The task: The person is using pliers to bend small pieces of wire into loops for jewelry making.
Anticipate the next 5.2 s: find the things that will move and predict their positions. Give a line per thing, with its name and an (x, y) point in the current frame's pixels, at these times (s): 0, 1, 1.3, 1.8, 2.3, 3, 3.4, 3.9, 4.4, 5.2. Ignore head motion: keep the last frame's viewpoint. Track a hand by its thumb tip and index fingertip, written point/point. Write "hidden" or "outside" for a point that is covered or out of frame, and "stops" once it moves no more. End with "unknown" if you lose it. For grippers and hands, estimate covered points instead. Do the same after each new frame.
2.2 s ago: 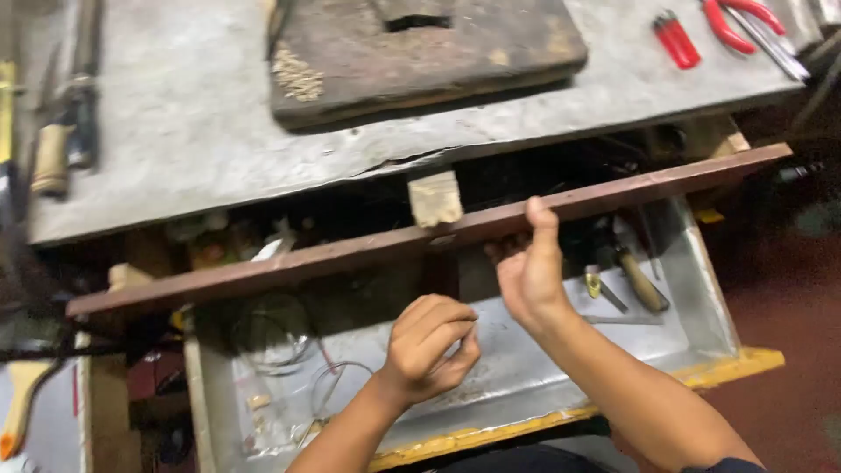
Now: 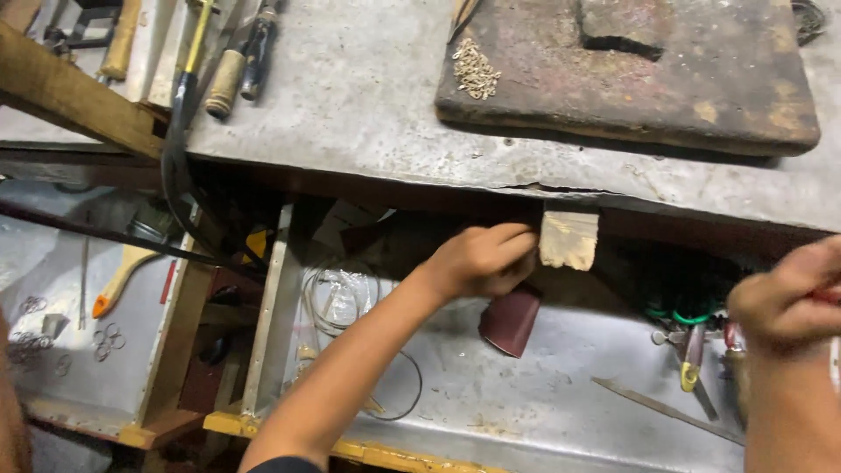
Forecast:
red-handled pliers: (828, 294) (536, 336) (540, 333) (538, 336) (538, 333) (538, 341) (538, 343) (559, 327) (560, 325) (561, 335)
left hand: (529, 252)/(528, 253) (509, 320)/(510, 314) (509, 323)/(510, 316) (508, 318)/(511, 324) (511, 313)/(509, 327) (506, 311)/(509, 318) (508, 310)/(510, 315) (458, 327)/(454, 339) (455, 359)/(447, 334) (429, 387)/(419, 370)
right hand: (793, 282)/(816, 306) (536, 376)/(512, 381) (540, 377)/(511, 386) (536, 380)/(506, 390) (529, 378)/(527, 405) (532, 382)/(506, 386) (536, 381)/(511, 384) (562, 353)/(537, 352) (561, 344)/(538, 343) (560, 345)/(541, 344)

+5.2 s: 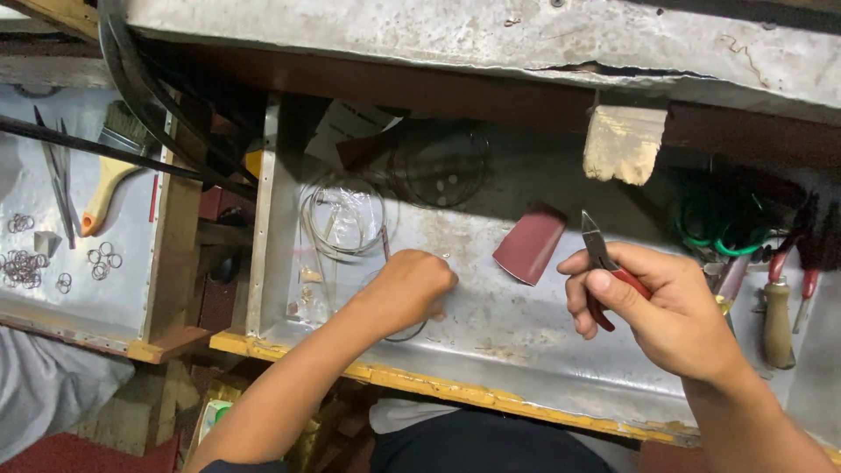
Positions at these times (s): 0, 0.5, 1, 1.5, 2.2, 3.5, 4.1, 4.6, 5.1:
red-handled pliers: (606, 265) (508, 273) (569, 234) (556, 252) (668, 208) (608, 293) (582, 309) stops
maroon sandpaper piece: (530, 243) (531, 231) (563, 207) (572, 222) stops
coil of silver wire: (344, 218) (329, 221) (339, 220) (334, 219) (337, 198) (350, 196) stops
wooden-handled tool: (777, 326) (777, 326) (777, 326) (777, 326) (792, 308) (820, 331) stops
left hand: (436, 314)/(426, 298) (416, 208)/(406, 214) (443, 244)/(447, 218) (440, 224)/(433, 209) (410, 207)/(381, 204) (555, 185)/(575, 197) (538, 249)/(542, 262) (548, 266)/(552, 258) (547, 251)/(550, 263)
right hand: (592, 276)/(567, 274) (517, 294)/(524, 273) (577, 257)/(583, 239) (566, 276)/(575, 260) (639, 246)/(671, 224) (597, 304)/(569, 297) (571, 324)/(536, 320) (575, 326)/(544, 336) (575, 324)/(545, 337)

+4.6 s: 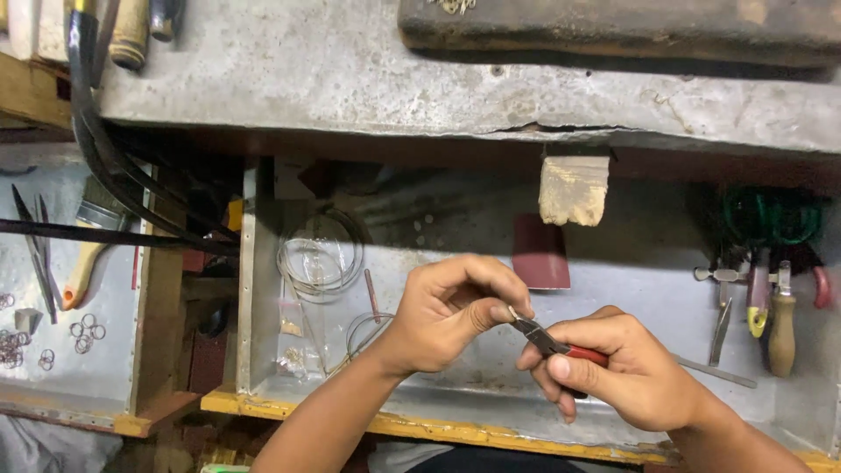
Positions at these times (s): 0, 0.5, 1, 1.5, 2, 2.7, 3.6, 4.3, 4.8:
red-handled pliers: (555, 348) (554, 347) (555, 347) (552, 351) (576, 320) (566, 326) (568, 325) (552, 347) (559, 350)
left hand: (512, 312)/(516, 303) (508, 299)/(514, 308) (507, 296)/(514, 301) (504, 297)/(508, 305) (472, 289)/(474, 296) (434, 26)/(432, 31) (403, 5)/(421, 12) (517, 317)/(510, 314) (518, 329)/(517, 303)
right hand: (546, 365)/(519, 375) (547, 362)/(522, 376) (546, 363)/(534, 383) (539, 365)/(553, 401) (568, 336)/(543, 342) (558, 341)/(536, 346) (559, 340)/(535, 344) (546, 365)/(519, 366) (551, 366)/(531, 377)

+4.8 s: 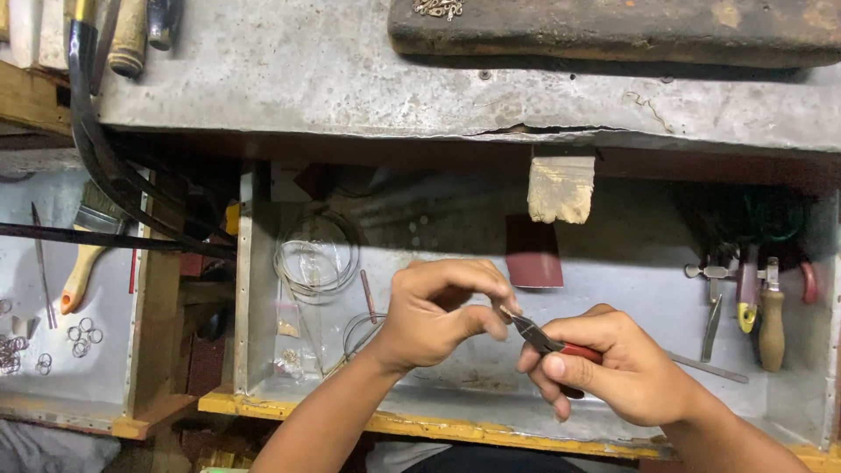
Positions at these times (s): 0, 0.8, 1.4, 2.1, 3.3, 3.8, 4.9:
red-handled pliers: (549, 348) (544, 348) (543, 347) (560, 322) (557, 323) (557, 335) (546, 335)
left hand: (508, 327)/(507, 303) (498, 298)/(504, 305) (500, 294)/(501, 310) (458, 281)/(461, 291) outside (504, 280)/(507, 275) (499, 291)/(483, 255)
right hand: (542, 364)/(523, 376) (536, 362)/(516, 376) (529, 359)/(539, 389) (551, 336)/(527, 338) (547, 338)/(526, 342) (548, 351)/(523, 352) (539, 349)/(516, 356)

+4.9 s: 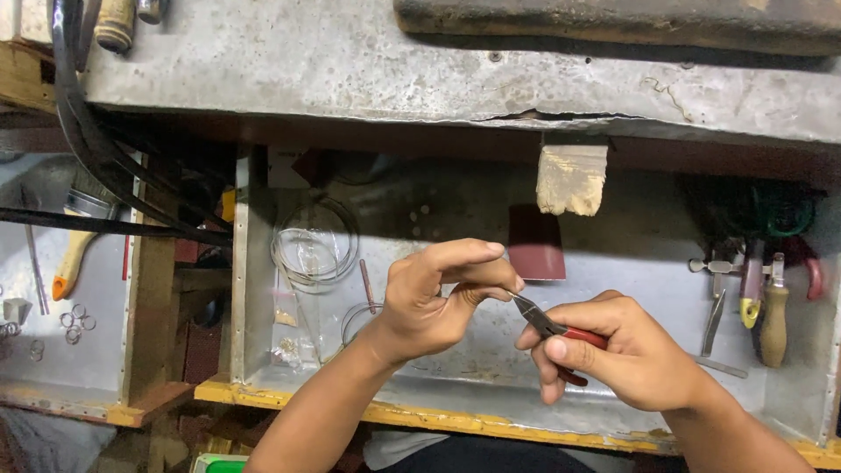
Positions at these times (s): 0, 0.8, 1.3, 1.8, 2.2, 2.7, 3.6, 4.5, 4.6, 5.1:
red-handled pliers: (552, 331) (551, 338) (577, 309) (579, 315) (572, 318) (576, 316) (556, 328) (562, 328) (562, 329) (553, 332)
left hand: (506, 286)/(491, 249) (499, 286)/(480, 273) (440, 266)/(454, 267) (444, 266)/(430, 266) (427, 54)/(435, 61) outside (518, 276)/(528, 278) stops
right hand: (544, 346)/(520, 352) (543, 354)/(535, 374) (570, 326)/(544, 329) (572, 333)/(545, 335) (567, 335)/(543, 339) (571, 336)/(545, 339) (549, 346)/(526, 347) (554, 345)/(548, 366) (552, 345)/(551, 369) (549, 352)/(519, 346)

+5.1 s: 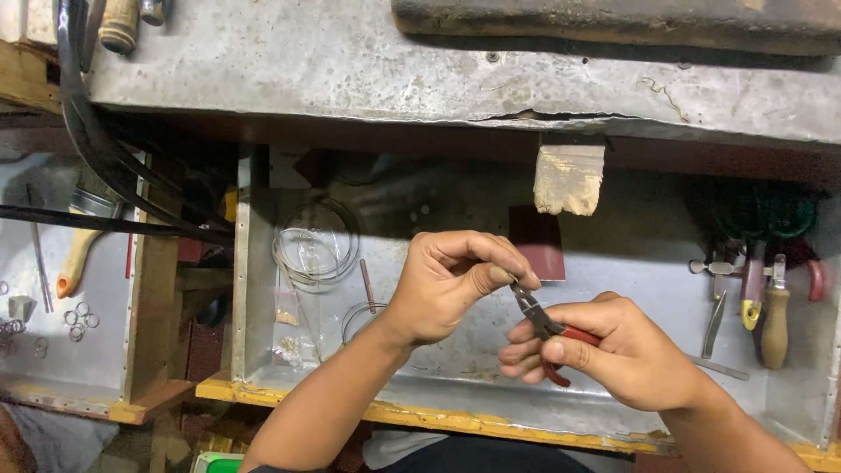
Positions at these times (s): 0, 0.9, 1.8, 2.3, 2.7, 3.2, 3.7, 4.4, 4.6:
red-handled pliers: (548, 328) (568, 322) (570, 322) (552, 326) (546, 325) (542, 324) (542, 325) (550, 316) (562, 297)
left hand: (512, 272)/(521, 275) (473, 166)/(479, 174) (418, 52)/(442, 51) (506, 274)/(514, 264) (499, 275)/(495, 269) (497, 271)/(497, 271) (497, 272)/(499, 271) (492, 263)/(501, 257) (443, 274)/(458, 264)
right hand: (543, 348)/(515, 343) (560, 339)/(535, 337) (563, 341)/(536, 339) (545, 343)/(520, 343) (540, 342)/(516, 344) (539, 342)/(516, 347) (539, 342)/(515, 347) (545, 328)/(521, 330) (556, 312)/(531, 315)

